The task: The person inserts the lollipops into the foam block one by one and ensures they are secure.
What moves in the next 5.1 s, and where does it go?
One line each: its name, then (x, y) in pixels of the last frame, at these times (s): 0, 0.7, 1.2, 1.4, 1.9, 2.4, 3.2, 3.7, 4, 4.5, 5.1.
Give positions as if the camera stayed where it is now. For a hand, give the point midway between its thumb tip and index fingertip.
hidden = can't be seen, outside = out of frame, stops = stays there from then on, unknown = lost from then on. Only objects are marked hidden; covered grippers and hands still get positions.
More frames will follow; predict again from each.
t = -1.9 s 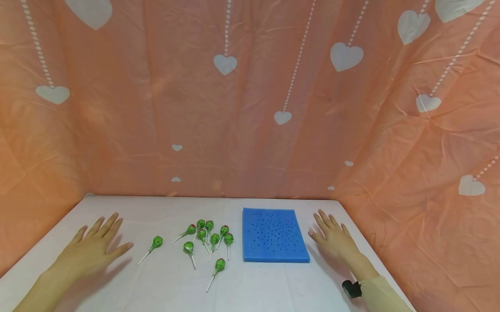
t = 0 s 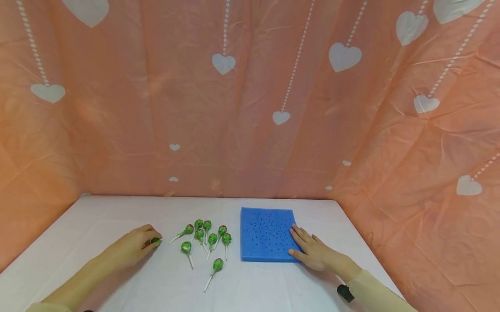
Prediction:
green lollipop: (155, 242) (162, 235) (178, 222) (188, 218) (215, 210) (238, 209) (255, 211) (256, 216) stops
left hand: (157, 245) (162, 235) (177, 220) (187, 217) (213, 210) (236, 207) (255, 209) (257, 217) (258, 217) (257, 214) (237, 212)

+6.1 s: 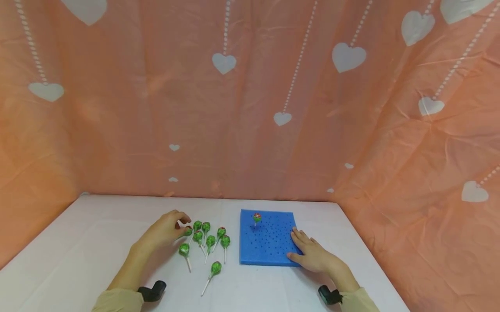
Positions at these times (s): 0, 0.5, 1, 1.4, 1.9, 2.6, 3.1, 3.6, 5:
green lollipop: (187, 231) (188, 231) (187, 231) (189, 227) (193, 219) (206, 209) (229, 204) (251, 204) (264, 211)
left hand: (187, 228) (187, 231) (188, 232) (189, 228) (192, 217) (203, 209) (228, 204) (249, 203) (263, 211)

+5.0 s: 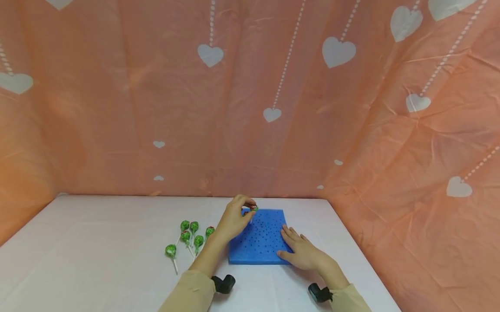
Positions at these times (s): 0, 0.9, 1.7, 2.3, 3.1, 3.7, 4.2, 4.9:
left hand: (253, 209) (252, 213) (253, 214) (252, 206) (221, 198) (186, 217) (174, 239) (171, 249)

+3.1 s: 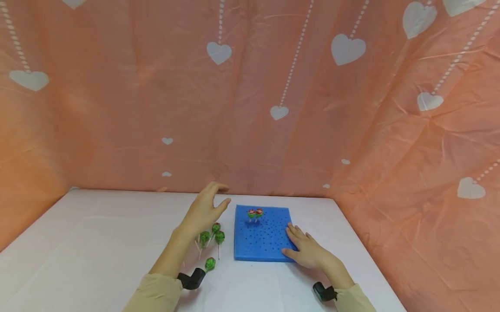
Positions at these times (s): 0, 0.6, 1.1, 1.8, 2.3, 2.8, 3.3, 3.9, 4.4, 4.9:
green lollipop: (178, 247) (178, 247) (178, 247) (178, 249) (178, 248) (180, 236) (186, 221) (202, 211) (221, 208) (239, 209)
left hand: (227, 195) (193, 213) (181, 235) (178, 244) (178, 244) (179, 235) (186, 220) (201, 211) (221, 209) (239, 209)

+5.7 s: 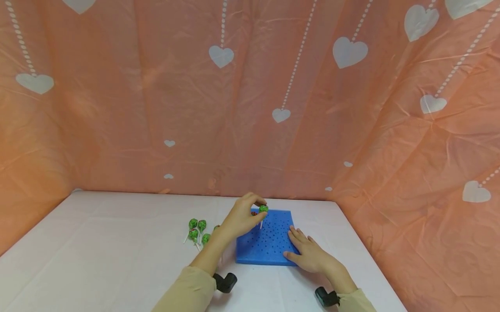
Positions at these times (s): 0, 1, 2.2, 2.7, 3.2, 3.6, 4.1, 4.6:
left hand: (264, 209) (271, 212) (270, 212) (269, 216) (269, 216) (268, 214) (254, 206) (222, 201)

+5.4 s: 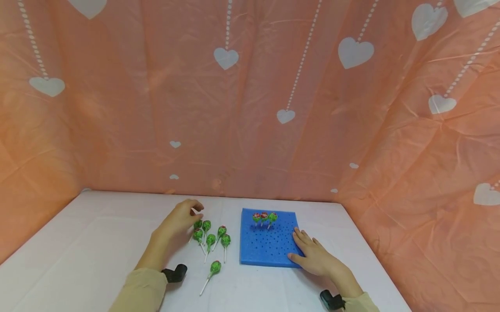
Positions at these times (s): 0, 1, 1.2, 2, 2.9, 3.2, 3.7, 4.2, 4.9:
green lollipop: (198, 224) (198, 224) (198, 222) (202, 203) (230, 197) (244, 199) (261, 200) (274, 204) (281, 212)
left hand: (200, 213) (197, 222) (197, 221) (201, 203) (230, 197) (243, 198) (260, 199) (273, 203) (280, 210)

